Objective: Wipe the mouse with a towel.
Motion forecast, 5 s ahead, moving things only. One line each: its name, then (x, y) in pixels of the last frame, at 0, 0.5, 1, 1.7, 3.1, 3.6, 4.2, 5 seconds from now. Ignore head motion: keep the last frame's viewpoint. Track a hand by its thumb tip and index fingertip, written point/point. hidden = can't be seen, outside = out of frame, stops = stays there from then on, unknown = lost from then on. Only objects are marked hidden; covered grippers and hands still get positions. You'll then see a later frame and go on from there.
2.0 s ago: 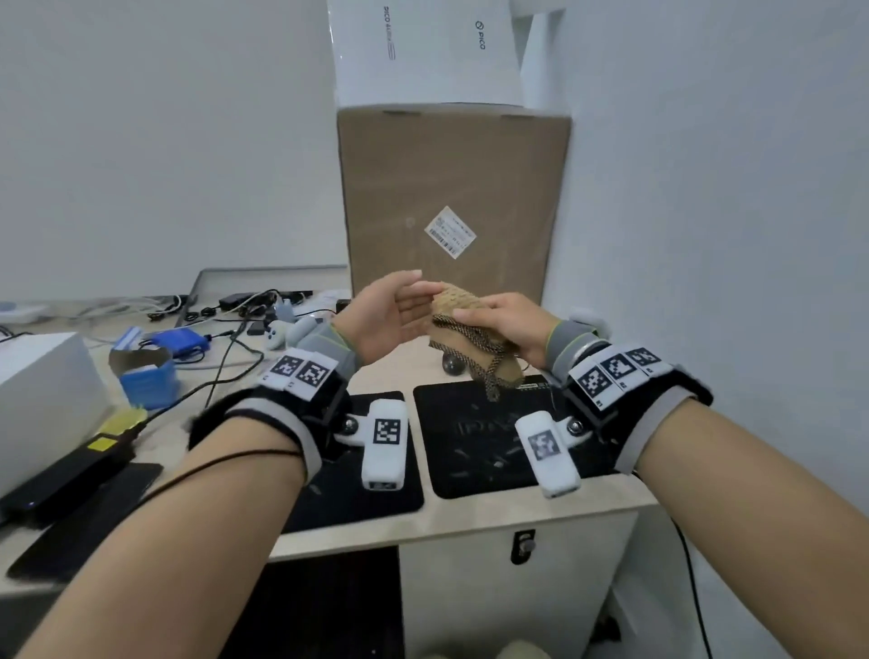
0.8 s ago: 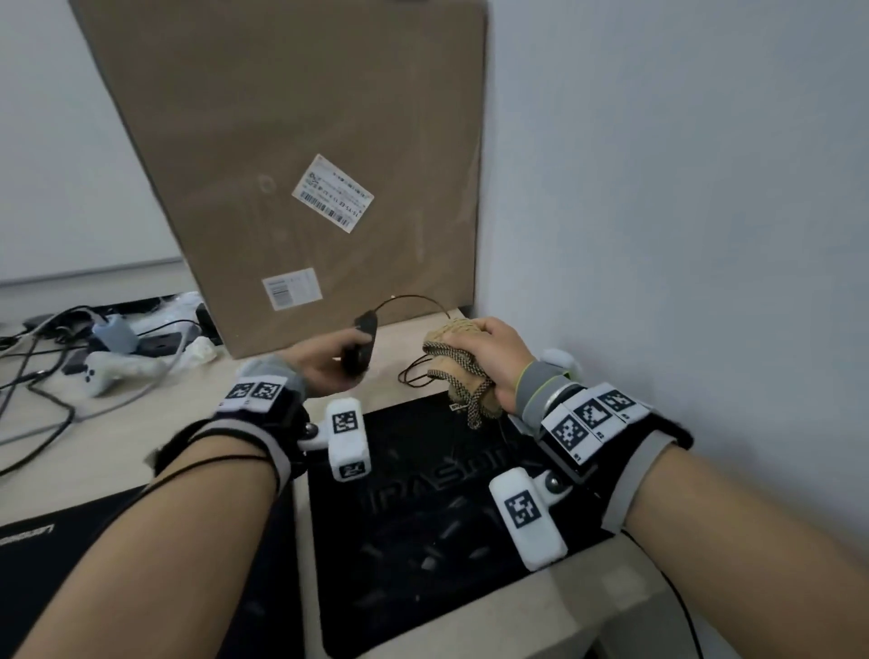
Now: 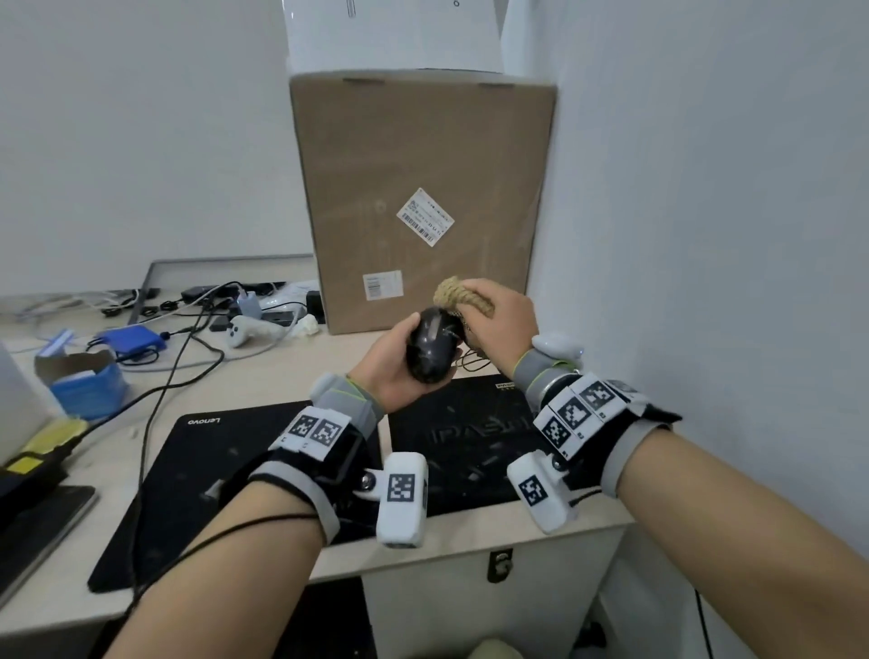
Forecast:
tan patterned towel: (459, 296) (421, 361) (445, 344) (442, 392) (462, 375) (398, 411) (443, 414) (432, 338)
black wired mouse: (433, 344) (424, 324) (427, 389) (434, 419) (405, 385) (388, 383) (413, 374) (421, 395)
left hand: (421, 314)/(449, 321) (408, 316)/(449, 326) (429, 351)/(447, 357) (435, 373)/(462, 376) (384, 342)/(426, 355) (358, 355)/(409, 365) (370, 330)/(422, 355) (410, 355)/(441, 368)
right hand: (462, 305)/(456, 289) (450, 383)/(420, 369) (473, 362)/(440, 339) (475, 411)/(436, 396) (486, 386)/(457, 358) (442, 432)/(401, 415) (406, 398)/(426, 377) (451, 365)/(425, 339)

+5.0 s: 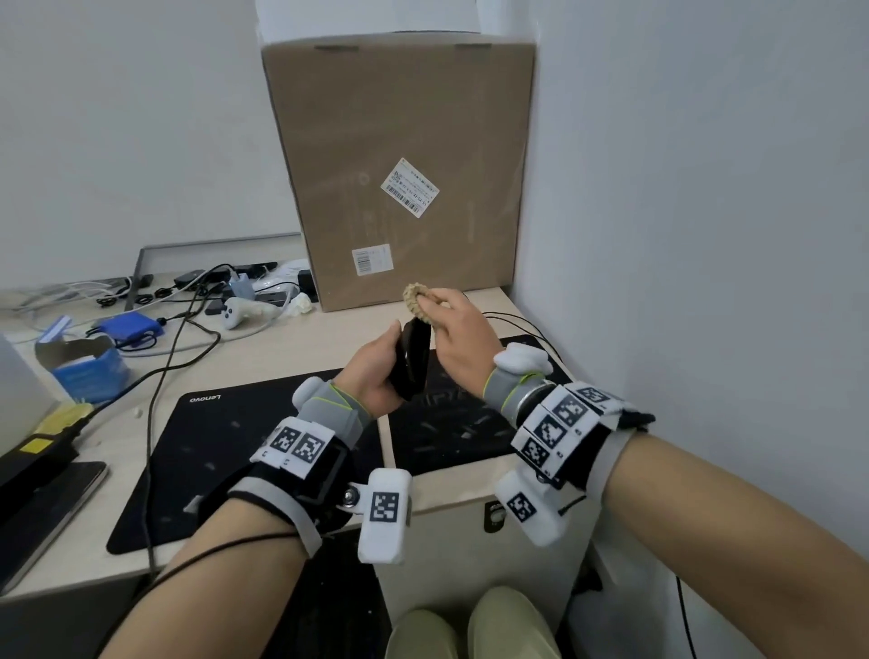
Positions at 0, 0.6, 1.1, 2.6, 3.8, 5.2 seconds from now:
tan patterned towel: (418, 302) (433, 339) (414, 293) (428, 306) (405, 384) (464, 430)
black wired mouse: (411, 357) (386, 339) (416, 343) (411, 353) (409, 356) (437, 354)
left hand: (399, 320)/(428, 331) (387, 294)/(403, 323) (403, 308)/(430, 306) (400, 328)/(418, 333) (397, 342)/(430, 356) (408, 304)/(458, 330)
right hand: (438, 326)/(413, 303) (458, 366)/(433, 340) (440, 328)/(416, 302) (449, 343)/(430, 300) (452, 414)/(405, 405) (429, 371)/(451, 413)

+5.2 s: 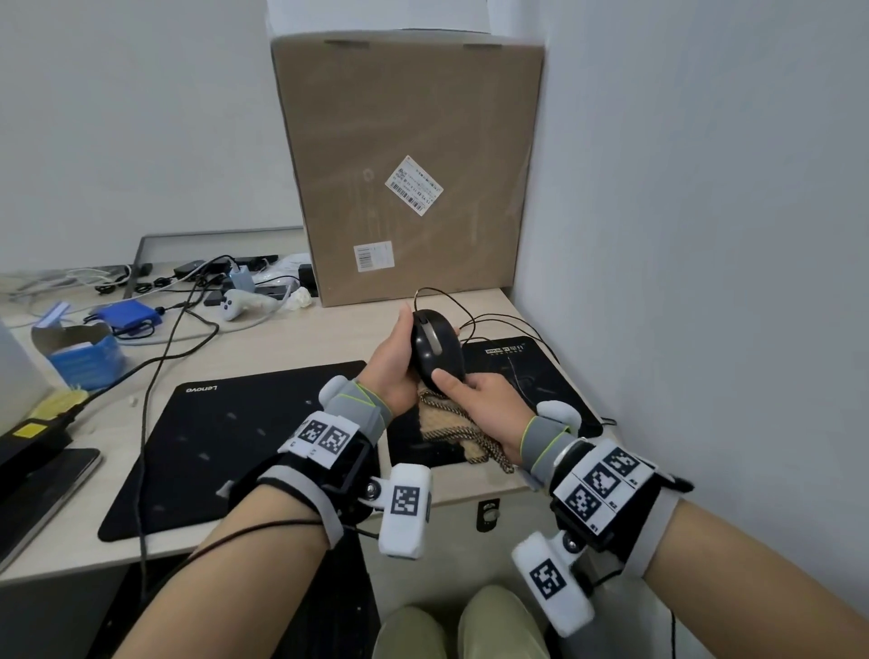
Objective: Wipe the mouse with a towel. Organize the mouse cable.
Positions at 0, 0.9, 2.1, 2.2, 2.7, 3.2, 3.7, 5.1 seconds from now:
tan patterned towel: (459, 428) (451, 347) (531, 291) (525, 283) (482, 283) (459, 291) (472, 295) (569, 257)
black wired mouse: (436, 349) (398, 379) (365, 321) (377, 318) (400, 309) (411, 302) (411, 302) hidden
thin black mouse cable: (486, 322) (511, 318) (451, 270) (453, 269) (446, 265) (440, 266) (443, 271) (487, 234)
left hand: (407, 300)/(457, 328) (448, 364)/(438, 369) (370, 288)/(382, 311) (380, 295)/(388, 314) (402, 290)/(387, 318) (430, 276)/(440, 290) (434, 270)/(442, 268) (438, 235)/(435, 242)
right hand: (426, 368)/(447, 410) (447, 364)/(432, 321) (528, 269)/(522, 279) (520, 262)/(515, 270) (475, 266)/(474, 273) (451, 272)/(452, 280) (461, 273)/(462, 284) (567, 225)/(564, 241)

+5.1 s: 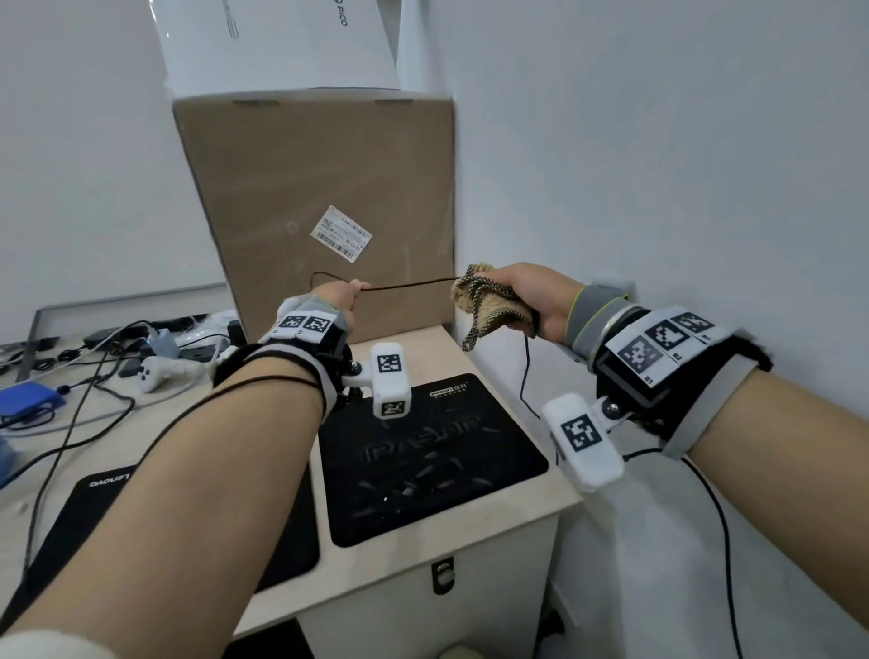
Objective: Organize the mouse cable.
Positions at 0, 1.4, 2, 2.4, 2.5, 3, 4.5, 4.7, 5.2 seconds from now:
tan patterned towel: (489, 303) (523, 308) (504, 351) (509, 330) (499, 330) (523, 346) (497, 315) (474, 332) (510, 357)
thin black mouse cable: (410, 284) (482, 256) (439, 302) (448, 269) (425, 268) (425, 295) (446, 277) (490, 402) (411, 313)
left hand: (364, 287)/(363, 292) (428, 241)/(458, 273) (405, 283)/(411, 283) (409, 259)/(433, 289) (480, 268)/(498, 303) (379, 275)/(396, 279) (416, 256)/(457, 294) (464, 283)/(479, 289) (337, 306)/(354, 289)
right hand: (483, 272)/(481, 289) (524, 269)/(516, 290) (500, 319)/(493, 338) (511, 300)/(494, 313) (501, 300)/(480, 310) (525, 320)/(513, 335) (504, 296)/(490, 306) (478, 313)/(454, 317) (514, 339)/(499, 350)

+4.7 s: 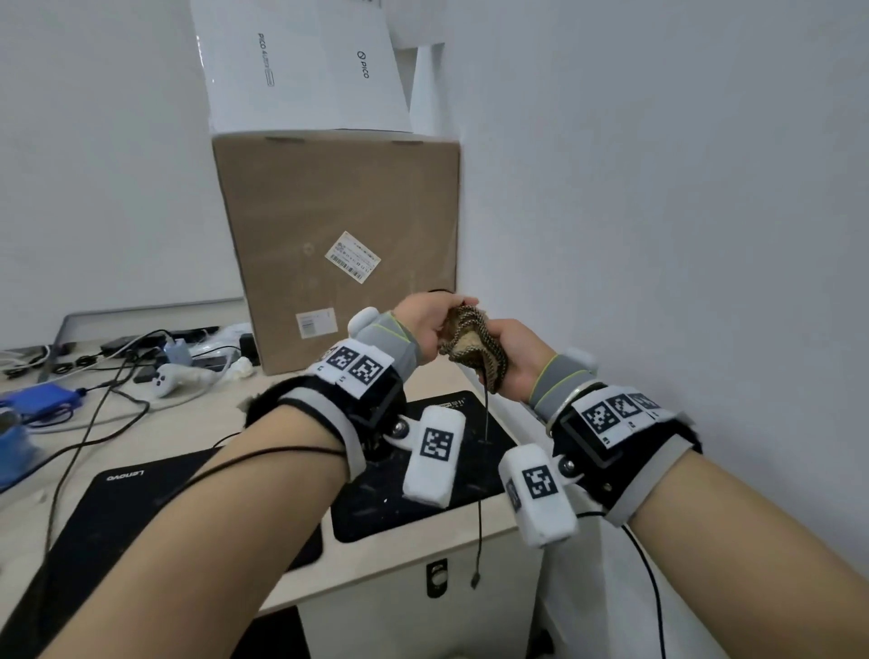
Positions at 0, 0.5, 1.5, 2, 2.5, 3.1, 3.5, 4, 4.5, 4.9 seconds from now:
tan patterned towel: (472, 344) (503, 367) (506, 388) (481, 382) (501, 383) (494, 361) (464, 375) (472, 377) (442, 351) (413, 374)
thin black mouse cable: (485, 408) (416, 326) (424, 341) (393, 320) (381, 315) (368, 320) (371, 319) (362, 322) (348, 298) (335, 314)
left hand: (464, 301)/(477, 306) (348, 320)/(365, 304) (379, 334)/(394, 324) (466, 335)/(476, 350) (434, 333)/(445, 338) (410, 340)/(420, 337) (428, 342)/(435, 342) (401, 339)/(413, 337) (370, 303)/(384, 308) (374, 320)/(387, 322)
right hand: (476, 328)/(455, 329) (508, 352)/(493, 360) (507, 375)/(496, 381) (474, 357)/(471, 368) (516, 357)/(497, 353) (494, 338)/(486, 342) (454, 375)/(459, 354) (463, 362)/(474, 383) (428, 330)/(430, 338) (395, 367)/(395, 364)

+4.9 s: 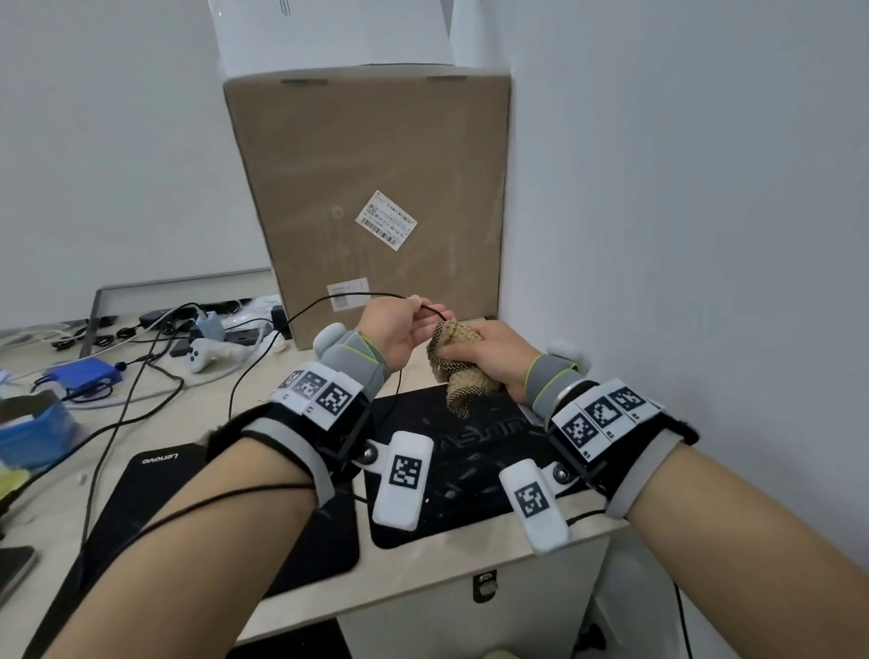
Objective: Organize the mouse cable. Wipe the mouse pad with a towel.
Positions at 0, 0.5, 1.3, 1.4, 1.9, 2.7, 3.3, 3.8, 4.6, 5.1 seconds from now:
tan patterned towel: (459, 363) (481, 376) (451, 376) (441, 384) (453, 345) (461, 366) (461, 305) (470, 328) (354, 350) (380, 368)
thin black mouse cable: (367, 294) (372, 305) (351, 325) (346, 329) (400, 346) (339, 402) (349, 286) (371, 326) (364, 396) (364, 396)
left hand: (412, 299)/(427, 302) (454, 334)/(461, 343) (426, 362)/(435, 360) (418, 367)/(432, 367) (375, 355)/(382, 360) (259, 440)/(238, 440) (291, 334)/(294, 327) (317, 350)/(329, 365) (350, 381)/(346, 368) (371, 384)/(341, 359)
right hand: (438, 355)/(438, 351) (458, 358)/(458, 366) (434, 378)/(433, 351) (430, 396)/(422, 357) (451, 344)/(446, 335) (454, 356)/(459, 348) (454, 297)/(455, 294) (462, 316)/(470, 314) (355, 351)/(355, 357) (361, 353)/(368, 359)

